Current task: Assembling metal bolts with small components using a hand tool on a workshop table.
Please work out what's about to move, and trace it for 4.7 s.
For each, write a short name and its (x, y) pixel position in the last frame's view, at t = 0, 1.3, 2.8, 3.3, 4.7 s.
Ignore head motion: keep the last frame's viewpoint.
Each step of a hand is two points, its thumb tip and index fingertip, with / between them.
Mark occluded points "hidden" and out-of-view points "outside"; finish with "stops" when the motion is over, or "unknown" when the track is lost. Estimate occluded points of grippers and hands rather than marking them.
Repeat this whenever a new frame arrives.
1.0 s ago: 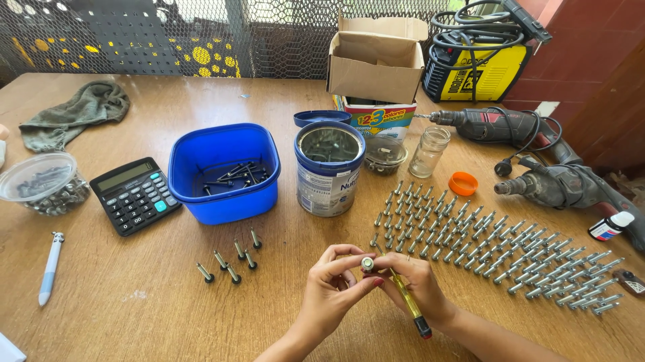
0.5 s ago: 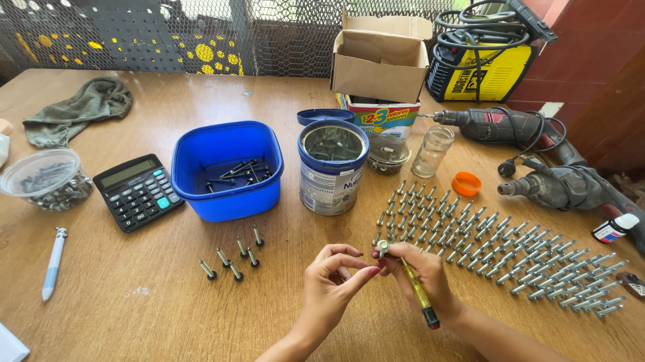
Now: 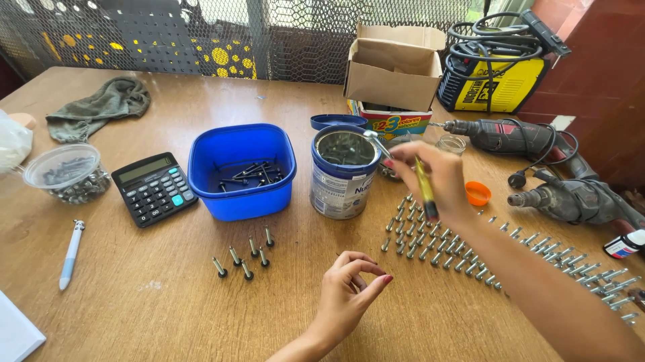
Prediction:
yellow screwdriver with black and red cap: (424, 187) (293, 244) (421, 312) (445, 277) (439, 268)
metal bolt with washer: (269, 237) (266, 240) (360, 264) (372, 278) (373, 283)
left hand: (389, 277)/(384, 277) (399, 311)/(391, 304) (364, 256)/(372, 256) (376, 267)/(386, 268) (377, 267)/(387, 274)
right hand: (388, 163)/(389, 158) (266, 234)/(267, 227) (390, 284)/(386, 265) (394, 266)/(390, 258) (392, 271)/(391, 263)

